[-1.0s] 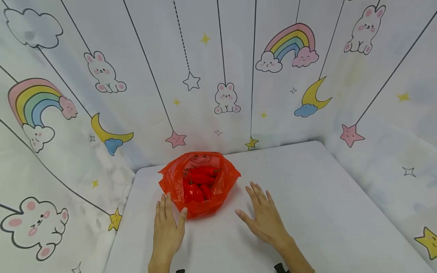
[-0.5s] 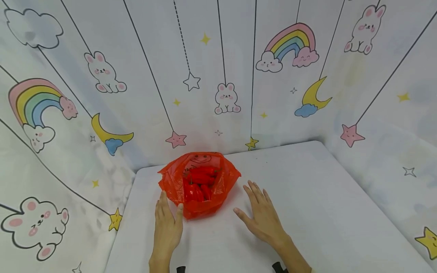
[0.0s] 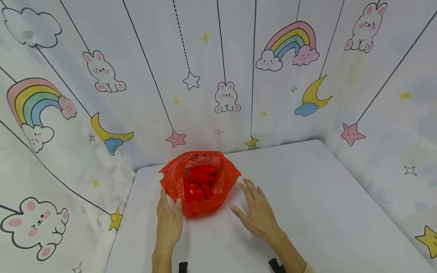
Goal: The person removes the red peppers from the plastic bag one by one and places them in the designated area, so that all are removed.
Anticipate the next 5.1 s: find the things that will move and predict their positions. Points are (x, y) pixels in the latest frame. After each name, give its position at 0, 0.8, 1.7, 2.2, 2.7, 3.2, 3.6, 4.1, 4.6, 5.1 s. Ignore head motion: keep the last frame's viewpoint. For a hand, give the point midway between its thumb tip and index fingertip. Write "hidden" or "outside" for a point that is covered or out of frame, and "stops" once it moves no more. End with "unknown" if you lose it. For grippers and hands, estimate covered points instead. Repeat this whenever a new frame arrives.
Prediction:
right hand: (236, 195) (223, 193) (210, 193) (206, 193) (201, 191) (196, 192) (195, 194) (193, 196) stops

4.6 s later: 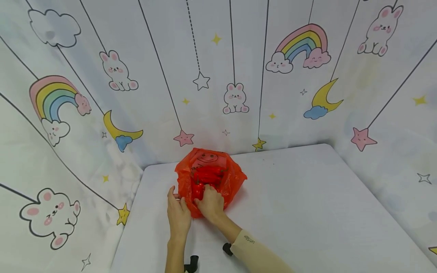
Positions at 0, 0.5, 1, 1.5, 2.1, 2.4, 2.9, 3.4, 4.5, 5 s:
red pepper: (199, 190) (199, 191) (199, 190) (199, 190) (200, 185) (201, 182) (204, 177) (210, 173) (227, 167) (234, 166)
right hand: (201, 196) (201, 198) (200, 197) (201, 194) (202, 187) (203, 184) (206, 178) (212, 173) (230, 165) (237, 164)

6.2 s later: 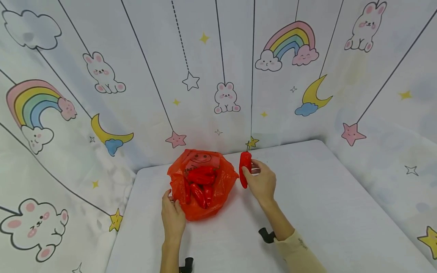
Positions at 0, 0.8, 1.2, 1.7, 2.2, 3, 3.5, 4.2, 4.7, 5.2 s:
red pepper: (245, 168) (255, 169) (260, 169) (267, 171) (272, 173) (275, 178) (277, 180) stops
right hand: (249, 164) (260, 165) (266, 166) (273, 167) (278, 170) (282, 175) (283, 178) (284, 177) (286, 174) (282, 163)

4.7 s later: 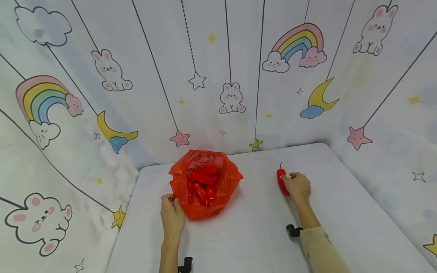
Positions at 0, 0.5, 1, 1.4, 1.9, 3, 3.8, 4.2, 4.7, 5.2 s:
right hand: (290, 176) (287, 166) (274, 160) (265, 160) (245, 164) (222, 172) (211, 181) (209, 183) (207, 182) (205, 181)

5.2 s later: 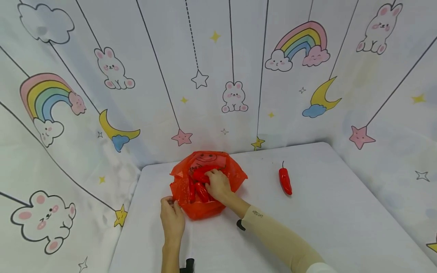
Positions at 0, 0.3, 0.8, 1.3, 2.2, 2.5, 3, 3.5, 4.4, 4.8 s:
red pepper: (203, 177) (203, 176) (203, 177) (203, 177) (208, 174) (209, 173) (216, 167) (228, 160) (251, 160) (258, 165)
right hand: (207, 180) (207, 180) (208, 180) (209, 179) (214, 176) (215, 175) (221, 170) (233, 164) (255, 164) (262, 168)

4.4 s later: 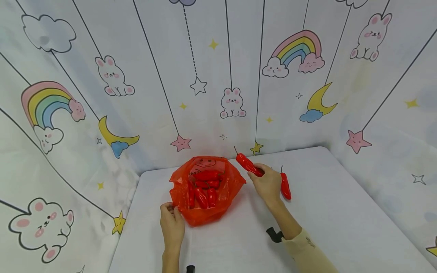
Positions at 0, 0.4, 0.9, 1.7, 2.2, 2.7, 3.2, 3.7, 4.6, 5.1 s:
red pepper: (249, 165) (256, 169) (265, 173) (274, 179) (279, 181) (280, 183) (282, 185) (280, 185) (289, 194) (289, 194)
right hand: (253, 168) (260, 173) (268, 176) (277, 182) (281, 184) (283, 187) (286, 189) (285, 184) (275, 168) (263, 168)

